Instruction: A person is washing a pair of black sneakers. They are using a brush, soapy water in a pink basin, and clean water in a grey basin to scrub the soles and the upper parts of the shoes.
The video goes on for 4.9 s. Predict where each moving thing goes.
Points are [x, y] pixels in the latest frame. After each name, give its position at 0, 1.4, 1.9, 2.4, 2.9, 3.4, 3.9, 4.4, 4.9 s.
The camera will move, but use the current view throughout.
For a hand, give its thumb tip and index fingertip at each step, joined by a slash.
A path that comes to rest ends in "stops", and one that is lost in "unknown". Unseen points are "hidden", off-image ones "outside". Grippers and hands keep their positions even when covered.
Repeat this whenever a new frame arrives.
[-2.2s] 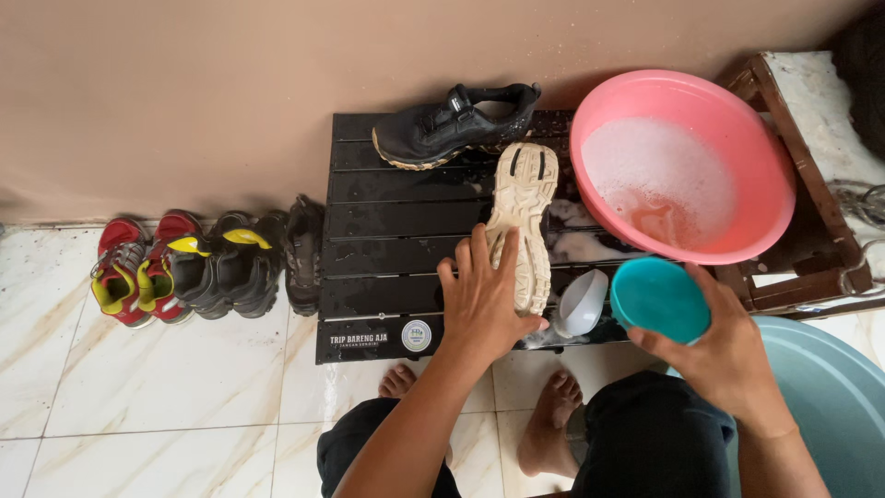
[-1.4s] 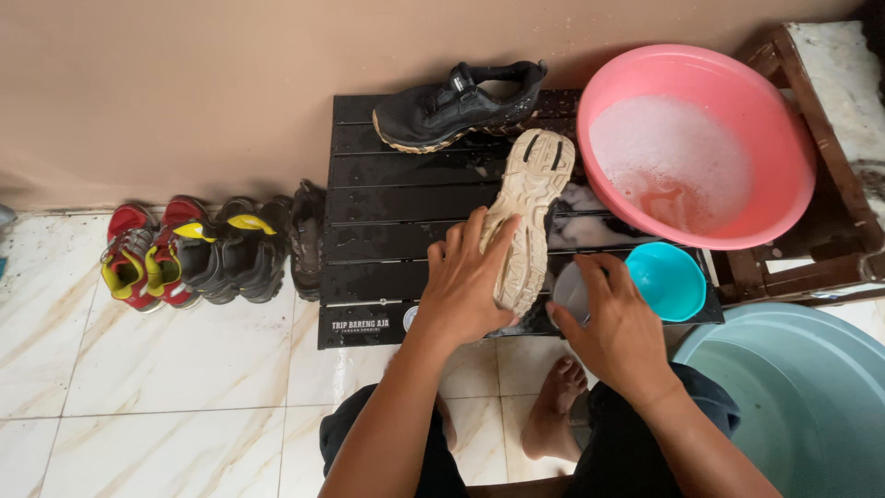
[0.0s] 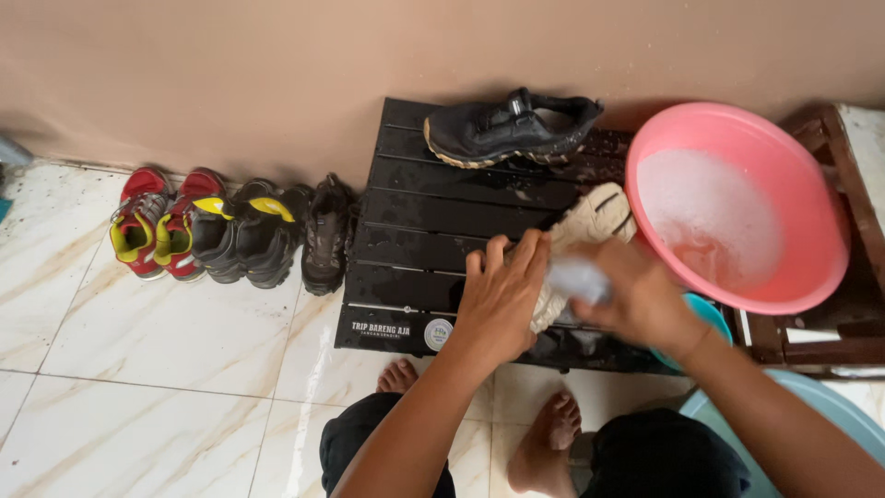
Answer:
white scrub brush: [577, 281] [566, 302] [566, 285] [563, 278] [575, 272] [577, 270] [572, 276] [567, 284] [575, 259]
right hand: [572, 299]/[566, 250] [555, 319]/[543, 280] [555, 297]/[549, 263] [554, 298]/[554, 257] [572, 289]/[566, 247] [567, 288]/[570, 245] [562, 294]/[563, 257] [552, 303]/[549, 264] [568, 281]/[576, 226]

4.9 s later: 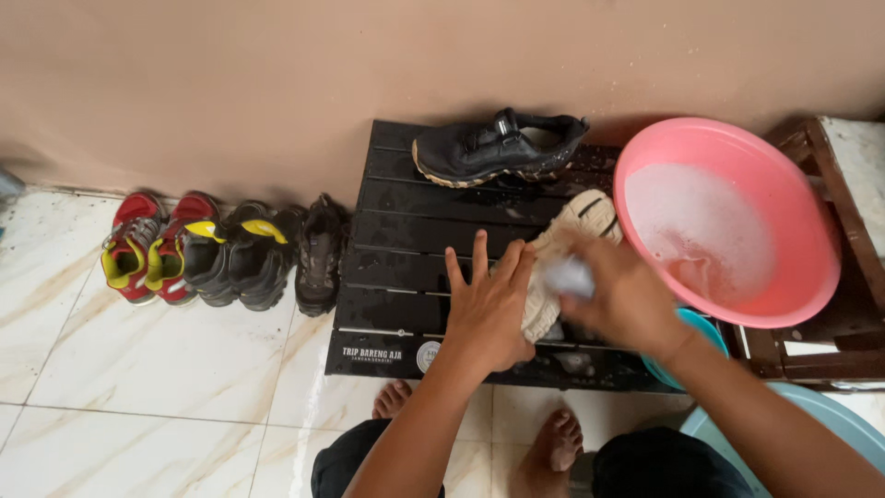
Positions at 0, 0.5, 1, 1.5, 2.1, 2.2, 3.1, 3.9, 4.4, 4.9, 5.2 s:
black sneaker with cream sole: [560, 260] [554, 261] [558, 263] [554, 266] [560, 262] [555, 262] [557, 257] [548, 260] stops
white scrub brush: [567, 277] [575, 269] [579, 257] [579, 261] [535, 320] [567, 259] [539, 322] [567, 317] [567, 339] stops
small teal bowl: [687, 347] [687, 347] [687, 347] [687, 347] [687, 347] [687, 347] [687, 347] [687, 347] [682, 348] [636, 302] [622, 299]
left hand: [518, 342]/[527, 248] [515, 343]/[526, 250] [519, 352]/[527, 257] [519, 354]/[523, 256] [522, 351]/[525, 256] [523, 351]/[522, 254] [521, 351]/[523, 257] [503, 349]/[510, 251] [496, 341]/[514, 247] stops
right hand: [561, 299]/[568, 244] [564, 290]/[570, 242] [570, 278]/[575, 233] [566, 273]/[573, 241] [527, 336]/[531, 312] [558, 276]/[565, 246] [526, 336]/[527, 312] [547, 328]/[565, 296] [664, 380]/[702, 318] [614, 368]/[658, 287] [628, 342]/[630, 343]

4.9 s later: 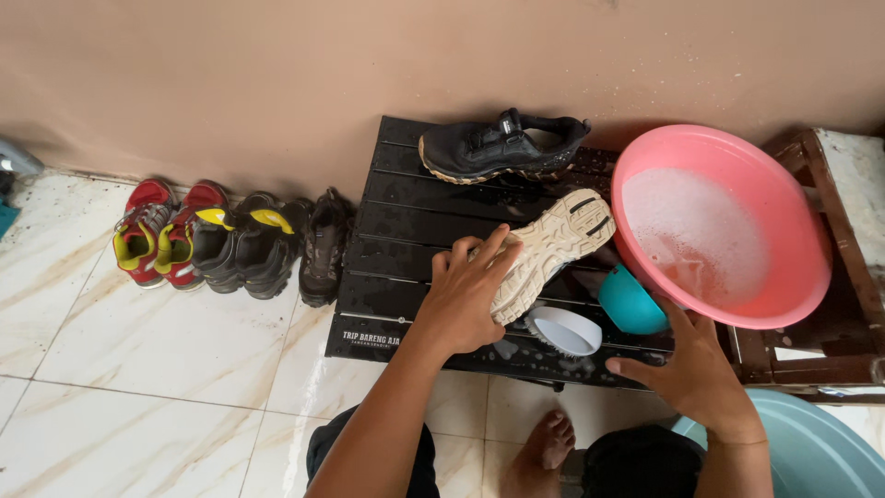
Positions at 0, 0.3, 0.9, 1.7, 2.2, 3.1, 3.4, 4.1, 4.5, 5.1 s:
black sneaker with cream sole: [543, 252] [546, 252] [545, 251] [536, 262] [539, 263] [557, 265] [557, 265] [557, 265] [548, 245] [525, 240]
small teal bowl: [633, 300] [620, 298] [605, 280] [643, 279] [635, 333] [748, 409] outside outside [723, 375] [666, 345]
left hand: [493, 331]/[520, 250] [494, 330]/[520, 250] [511, 333]/[522, 250] [483, 303]/[512, 248] [481, 282]/[509, 250] [679, 378]/[702, 351] outside [801, 497]/[816, 475] [563, 286]/[553, 249] [504, 309]/[468, 226]
right hand: [609, 363]/[656, 287] [625, 340]/[626, 341] [599, 329]/[619, 313] [629, 323]/[656, 313] [622, 377]/[640, 362] [695, 432]/[792, 383] outside outside/[751, 487] [689, 411]/[767, 346] [580, 375]/[604, 327]

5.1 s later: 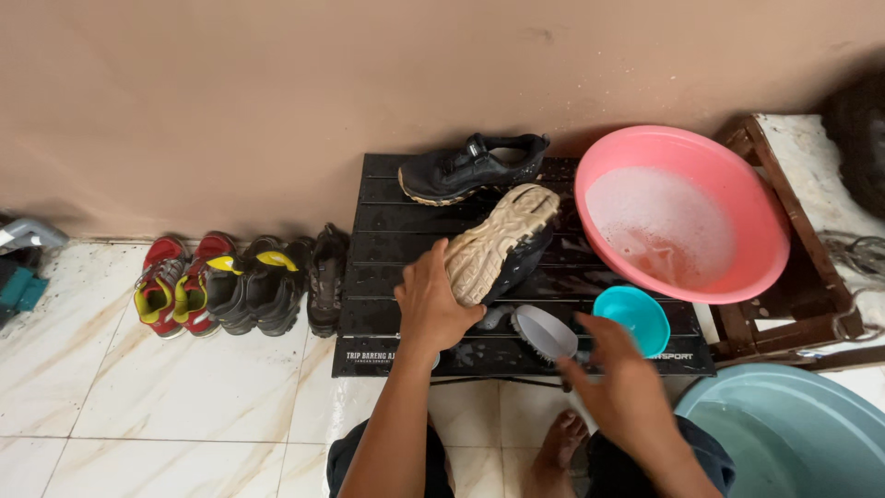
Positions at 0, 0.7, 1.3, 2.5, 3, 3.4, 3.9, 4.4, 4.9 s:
black sneaker with cream sole: [499, 246] [502, 254] [472, 263] [464, 298] [470, 304] [474, 296] [448, 298] stops
white scrub brush: [545, 333] [529, 310] [526, 304] [631, 288] [643, 246] [652, 239] [521, 280] [511, 285] [525, 276]
left hand: [486, 311]/[444, 240] [509, 321]/[438, 246] [487, 323]/[426, 264] [473, 337]/[497, 266] [484, 338]/[501, 270] [487, 331]/[502, 264] [464, 329]/[473, 261] stops
right hand: [562, 364]/[579, 317] [516, 322]/[542, 291] [526, 320]/[530, 276] [607, 304]/[652, 253] [622, 252]/[655, 243] [629, 244]/[655, 234] [501, 291]/[510, 263] [485, 301]/[488, 278] [505, 288]/[509, 272]

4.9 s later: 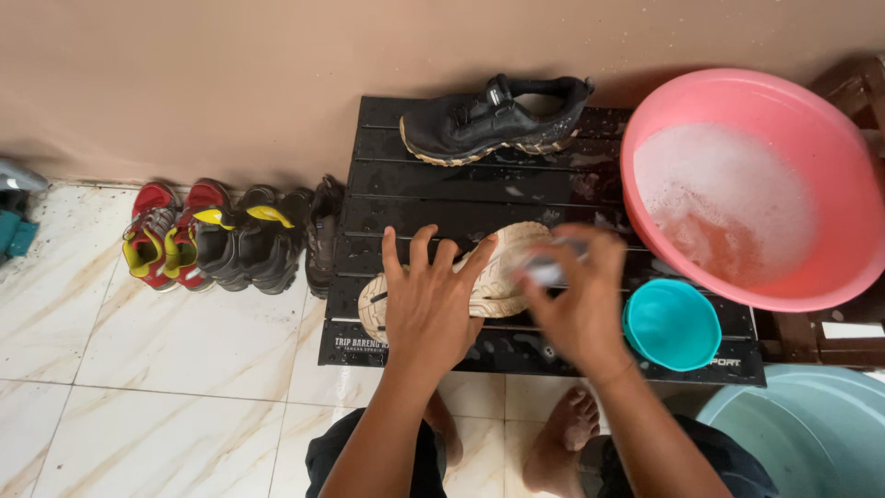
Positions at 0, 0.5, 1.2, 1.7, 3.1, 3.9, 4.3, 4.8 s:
white scrub brush: [548, 264] [557, 260] [551, 265] [558, 263] [525, 278] [571, 254] [528, 279] [560, 257]
left hand: [469, 317]/[489, 244] [463, 321]/[487, 247] [465, 319]/[488, 245] [468, 318]/[489, 246] [474, 304]/[499, 232] [468, 313]/[498, 239] [477, 307]/[503, 232] [479, 302]/[503, 230]
right hand: [522, 276]/[529, 258] [530, 268]/[535, 252] [528, 270]/[532, 258] [532, 268]/[539, 254] [491, 291]/[504, 266] [543, 259]/[558, 237] [497, 290]/[505, 264] [534, 264]/[544, 245]

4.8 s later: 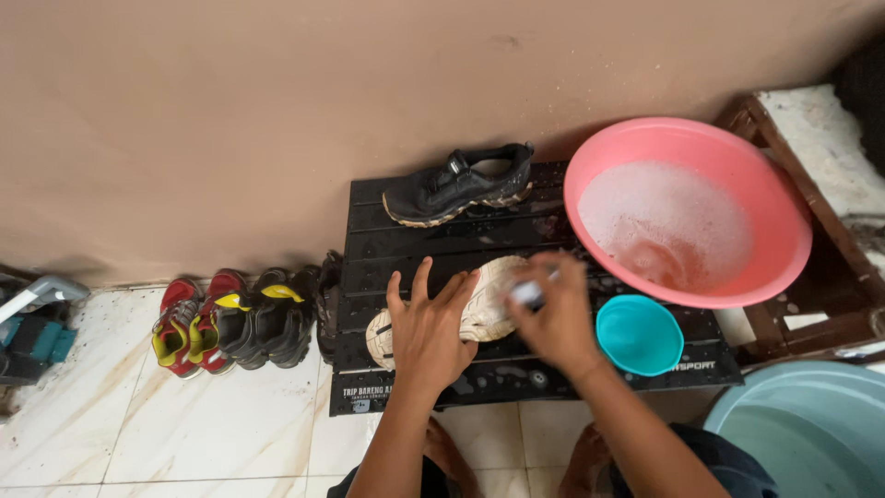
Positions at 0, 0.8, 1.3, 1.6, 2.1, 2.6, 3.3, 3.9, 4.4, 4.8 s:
white scrub brush: [530, 289] [534, 284] [523, 297] [508, 308] [548, 285] [513, 313] [489, 308] [514, 276] [514, 284] [508, 285]
left hand: [465, 339]/[474, 273] [455, 339]/[476, 274] [459, 343]/[475, 275] [457, 344]/[472, 277] [455, 350]/[474, 282] [455, 350]/[476, 282] [457, 335]/[455, 253] [460, 335]/[460, 253] [461, 341]/[472, 276] [466, 339]/[473, 277]
right hand: [509, 299]/[513, 281] [513, 292]/[520, 276] [498, 303]/[504, 293] [484, 318]/[488, 305] [526, 282]/[537, 265] [487, 324]/[494, 299] [465, 321]/[466, 316] [493, 286]/[514, 271] [490, 293]/[508, 271] [486, 290]/[502, 266]

